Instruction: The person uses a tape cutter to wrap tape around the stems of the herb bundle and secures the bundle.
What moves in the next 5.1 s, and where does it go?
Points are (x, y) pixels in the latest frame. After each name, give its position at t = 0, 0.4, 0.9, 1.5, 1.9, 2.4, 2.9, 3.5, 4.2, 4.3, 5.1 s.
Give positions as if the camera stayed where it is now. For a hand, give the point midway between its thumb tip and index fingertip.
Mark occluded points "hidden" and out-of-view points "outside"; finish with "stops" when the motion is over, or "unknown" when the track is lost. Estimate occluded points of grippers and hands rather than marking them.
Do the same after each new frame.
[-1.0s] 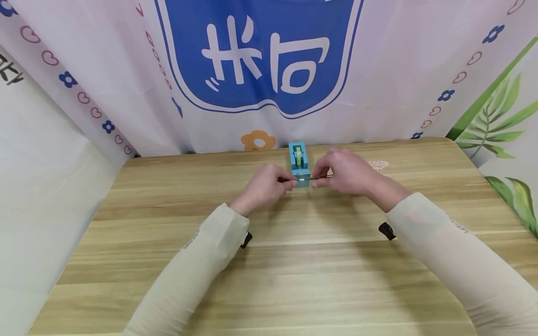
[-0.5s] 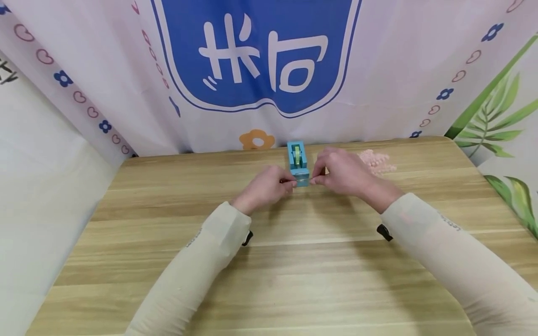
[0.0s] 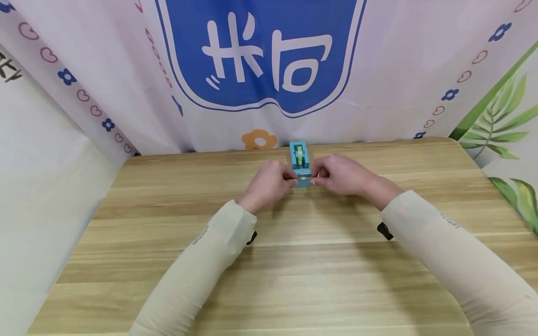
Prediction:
pink dried herb bundle: (374, 168) (373, 171) (370, 166) (371, 167) (371, 168) (369, 168) (369, 168) (370, 175) (369, 170) (371, 173) (352, 193)
left hand: (290, 182) (289, 182) (288, 182) (292, 182) (293, 181) (292, 180) (289, 179) (293, 187) (294, 190) (295, 190) (284, 196)
right hand: (306, 182) (305, 183) (304, 181) (304, 181) (304, 181) (305, 181) (305, 179) (307, 188) (312, 187) (312, 188) (343, 197)

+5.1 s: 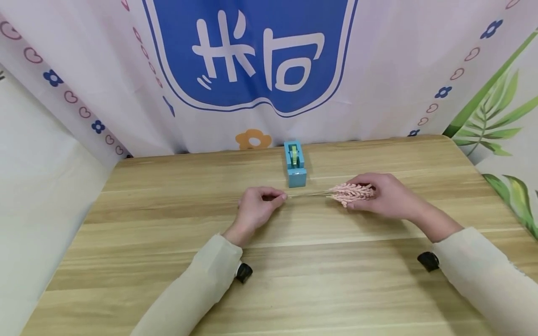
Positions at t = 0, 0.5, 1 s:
pink dried herb bundle: (347, 192) (351, 197) (352, 206)
left hand: (279, 197) (258, 210) (254, 213)
right hand: (338, 196) (344, 199) (354, 204)

